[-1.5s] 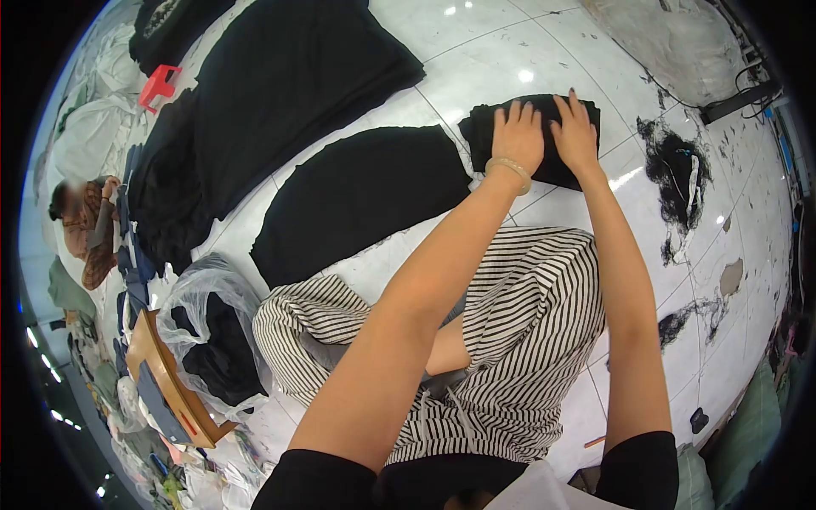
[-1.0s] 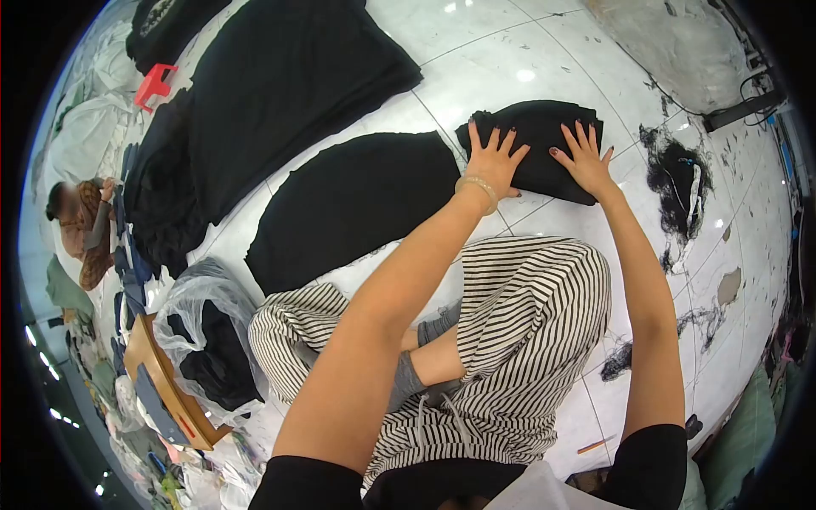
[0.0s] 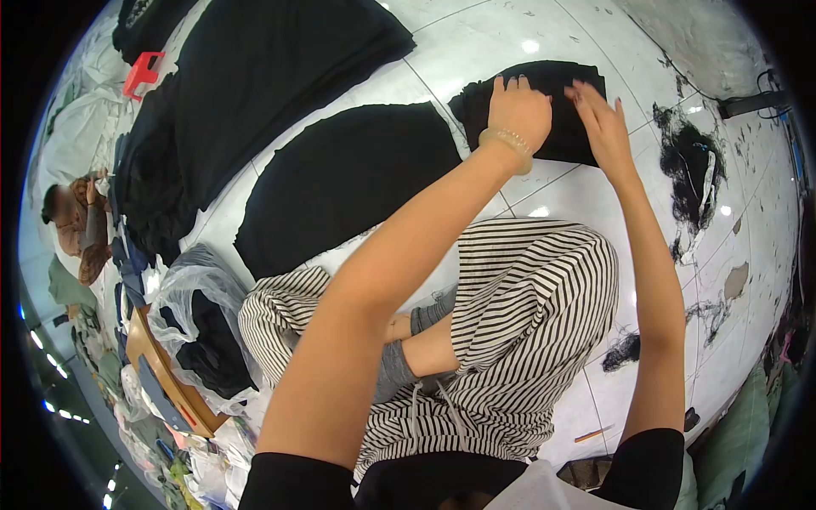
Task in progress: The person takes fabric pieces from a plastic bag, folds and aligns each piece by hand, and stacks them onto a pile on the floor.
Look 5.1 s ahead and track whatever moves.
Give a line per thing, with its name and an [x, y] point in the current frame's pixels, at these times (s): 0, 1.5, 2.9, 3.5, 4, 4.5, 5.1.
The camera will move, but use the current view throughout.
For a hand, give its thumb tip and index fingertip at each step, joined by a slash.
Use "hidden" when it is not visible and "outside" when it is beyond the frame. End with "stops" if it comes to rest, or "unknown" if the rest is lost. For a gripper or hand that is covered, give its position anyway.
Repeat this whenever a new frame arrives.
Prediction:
black fabric piece: hidden [327, 425] [293, 391] [270, 382] [213, 343] [314, 381] [314, 391]
left hand: [548, 111]/[536, 96] [293, 440]/[300, 435] [243, 376]/[255, 378] [224, 381]/[222, 376] [185, 369]/[176, 352] [312, 416]/[303, 407] [301, 396]/[294, 396]
right hand: [570, 112]/[569, 85] [330, 373]/[315, 364] [313, 359]/[307, 360] [312, 327]/[291, 318] [208, 273]/[192, 265] [379, 401]/[364, 390] [283, 384]/[276, 381]

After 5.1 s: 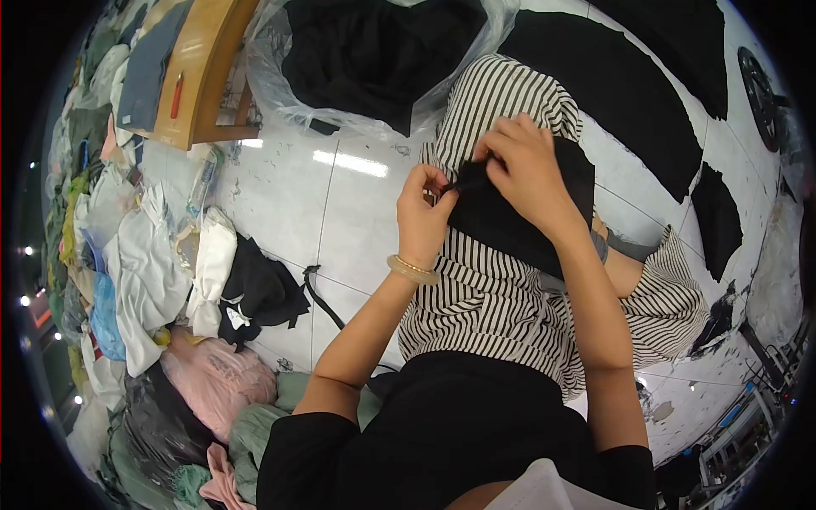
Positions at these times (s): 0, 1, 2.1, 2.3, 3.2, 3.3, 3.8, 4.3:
black fabric piece: [525, 210] [528, 197] [542, 191] [537, 181] [531, 201] [527, 201] [529, 201] [545, 187]
left hand: [456, 194]/[447, 187] [454, 210]/[459, 205] [457, 212]/[462, 208] [456, 209]/[460, 201] [470, 195]/[467, 183] stops
right hand: [493, 167]/[487, 156] [520, 221]/[522, 230] [492, 226]/[496, 217] [523, 218]/[529, 214] [504, 179]/[509, 176] [494, 185]/[500, 180] [500, 176]/[502, 164] [502, 214]/[502, 206]

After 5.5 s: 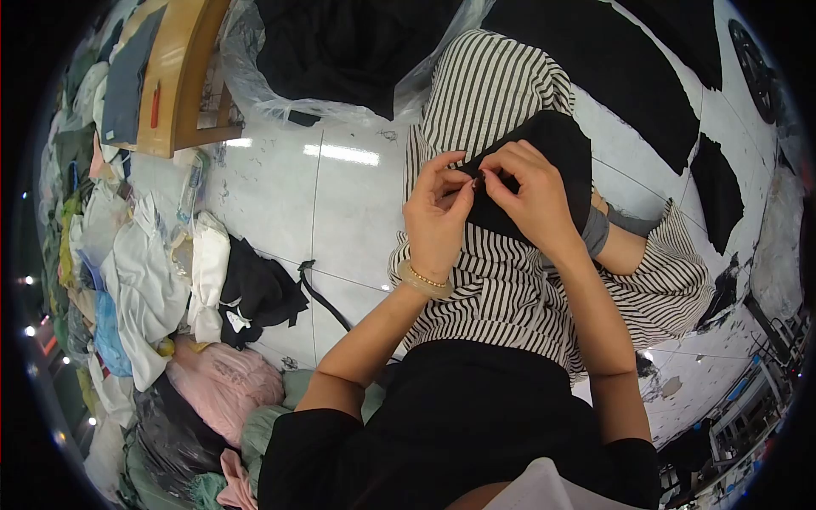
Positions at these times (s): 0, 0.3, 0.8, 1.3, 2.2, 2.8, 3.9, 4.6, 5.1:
black fabric piece: [543, 158] [542, 160] [523, 191] [538, 163] [527, 179] stops

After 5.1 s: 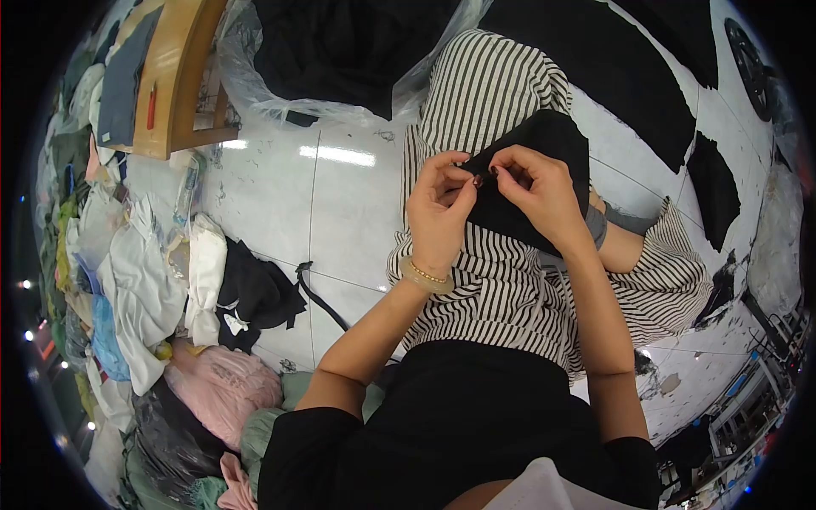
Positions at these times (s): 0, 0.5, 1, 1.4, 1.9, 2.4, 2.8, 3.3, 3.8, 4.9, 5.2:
black fabric piece: [525, 175] [527, 175] [528, 175] [526, 175] [518, 187] [511, 188] [513, 186] [520, 173] [501, 179] [504, 177] [512, 175]
left hand: [475, 184]/[465, 157] [474, 184]/[465, 157] [474, 184]/[466, 158] [474, 183]/[467, 158] [468, 168]/[469, 154] [454, 154]/[462, 147] [453, 156]/[460, 146] [418, 133]/[421, 128] [408, 151]/[409, 153] [446, 151]/[427, 128] [433, 149]/[429, 138]
right hand: [498, 174]/[495, 165] [500, 173]/[496, 165] [502, 170]/[496, 163] [500, 172]/[498, 164] [506, 157]/[500, 149] [482, 137]/[481, 130] [480, 133]/[484, 128] [471, 177]/[469, 153] [536, 132]/[549, 107] [603, 128]/[591, 132] [588, 138]/[588, 134]

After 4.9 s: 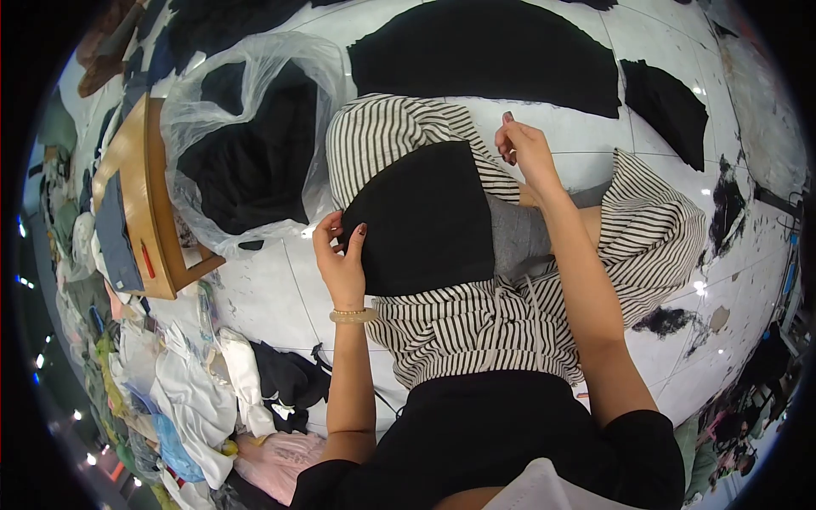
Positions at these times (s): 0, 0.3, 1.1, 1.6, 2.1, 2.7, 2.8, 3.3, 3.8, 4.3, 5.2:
black fabric piece: [423, 223] [420, 223] [415, 249] [413, 248] [418, 249] [404, 232] [416, 220] [465, 207] [698, 88] [667, 106] [667, 106]
left hand: [361, 227]/[340, 214] [349, 231]/[343, 223] [329, 266]/[336, 268] [326, 272]/[328, 266] [334, 272]/[323, 252] [332, 248]/[336, 245] [332, 251]/[331, 244] [364, 242]/[366, 202] [674, 66]/[666, 42] [599, 98]/[595, 72] [326, 208]/[342, 206]
right hand: [498, 125]/[489, 136] [476, 151]/[475, 146] [445, 239]/[442, 233] [444, 238]/[437, 235] [448, 231]/[445, 227] [431, 223]/[431, 179] [463, 203]/[473, 165] [536, 191]/[545, 176] [727, 129]/[728, 110] [704, 140]/[713, 134] [462, 224]/[453, 170]

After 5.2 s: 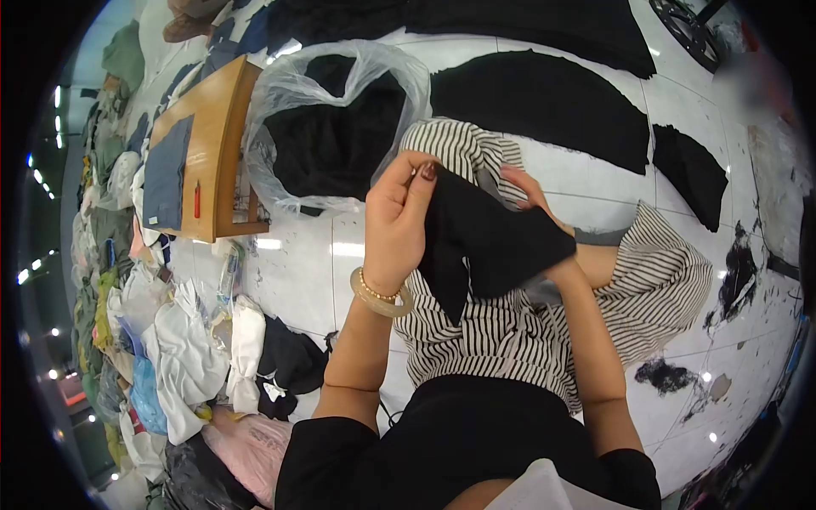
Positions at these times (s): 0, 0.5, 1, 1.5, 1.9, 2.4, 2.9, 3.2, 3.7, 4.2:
black fabric piece: [487, 240] [481, 222] [491, 222] [480, 120] [468, 180] [462, 220] [468, 230] stops
left hand: [424, 167]/[434, 171] [389, 213]/[388, 215] [506, 205]/[512, 195] [394, 64]/[395, 57] [389, 233]/[401, 223] [404, 222]/[393, 209] [401, 234]/[400, 230] stops
right hand: [511, 223]/[512, 177] [529, 222]/[531, 202] [526, 223]/[529, 205] [559, 135]/[582, 137] [560, 241]/[558, 228] [525, 201]/[532, 200] [532, 177]/[532, 176] [504, 155]/[503, 150] [512, 156]/[512, 159] [522, 146]/[518, 152]

